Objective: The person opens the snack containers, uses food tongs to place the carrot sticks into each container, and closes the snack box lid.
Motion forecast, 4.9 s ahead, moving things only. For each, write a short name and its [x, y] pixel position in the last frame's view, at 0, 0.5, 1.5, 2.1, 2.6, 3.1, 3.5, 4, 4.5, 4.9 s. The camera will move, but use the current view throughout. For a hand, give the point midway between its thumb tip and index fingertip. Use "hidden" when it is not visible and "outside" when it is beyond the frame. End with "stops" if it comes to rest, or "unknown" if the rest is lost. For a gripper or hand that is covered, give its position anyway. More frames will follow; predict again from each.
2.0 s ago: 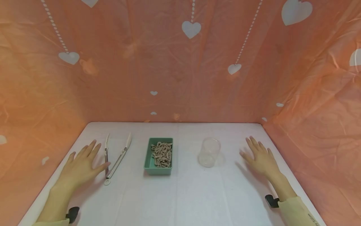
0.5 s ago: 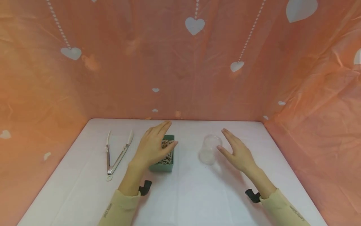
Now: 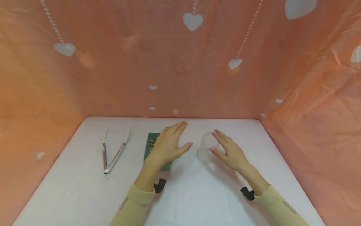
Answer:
left hand: [188, 133] [197, 140] [204, 145] stops

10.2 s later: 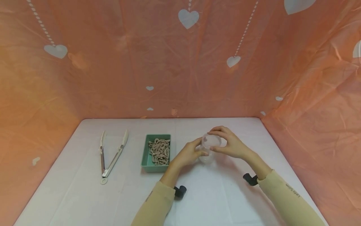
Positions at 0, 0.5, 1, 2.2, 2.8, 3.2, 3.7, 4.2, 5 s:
clear round lid: [212, 140] [212, 140] [215, 138] [230, 147] [231, 151] stops
right hand: [208, 142] [209, 141] [212, 138] [229, 145] [228, 152] [228, 152] [227, 143] [216, 140] [210, 144]

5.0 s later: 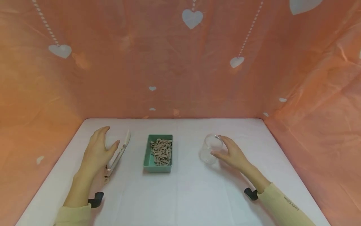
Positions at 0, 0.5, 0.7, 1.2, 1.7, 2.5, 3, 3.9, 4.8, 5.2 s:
metal tongs with white tips: [116, 154] [116, 154] [116, 154] [113, 155] [113, 154] [109, 146] [113, 138] [137, 146] [144, 145] [147, 143]
left hand: [111, 135] [101, 147] [105, 150] [109, 155] [108, 154] [103, 147] [107, 140] [132, 148] [141, 144] [142, 144]

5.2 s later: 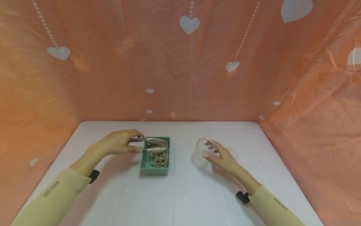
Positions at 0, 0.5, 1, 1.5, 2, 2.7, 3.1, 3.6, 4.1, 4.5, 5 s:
metal tongs with white tips: [144, 144] [144, 145] [142, 145] [140, 142] [142, 140] [165, 133] [179, 134] [187, 139] [187, 138] [187, 138] [161, 132]
small bunch of brownish snack sticks: hidden [165, 146] [165, 144] [165, 140] [169, 137] [194, 134] [207, 135] [210, 144] [210, 145] [204, 160] [204, 160]
left hand: [139, 145] [139, 146] [137, 146] [134, 144] [135, 142] [159, 136] [173, 136] [180, 140] [181, 139] [179, 139] [156, 133]

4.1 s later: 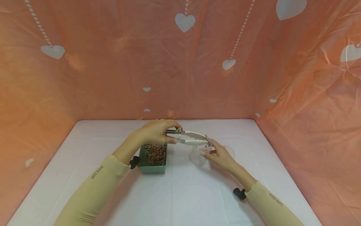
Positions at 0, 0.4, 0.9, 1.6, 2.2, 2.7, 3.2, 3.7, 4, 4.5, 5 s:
metal tongs with white tips: [183, 137] [183, 137] [157, 130] [138, 143] [140, 144] [140, 142] [141, 145] [139, 145] [137, 145] [136, 141] [138, 136]
small bunch of brownish snack sticks: [206, 143] [200, 158] stops
small bunch of brownish snack sticks: hidden hidden hidden hidden hidden hidden [163, 149] [162, 147] [161, 146] [161, 141] [165, 136]
left hand: [177, 137] [175, 137] [152, 132] [131, 143] [136, 143] [136, 143] [136, 145] [134, 146] [131, 145] [130, 142] [132, 138]

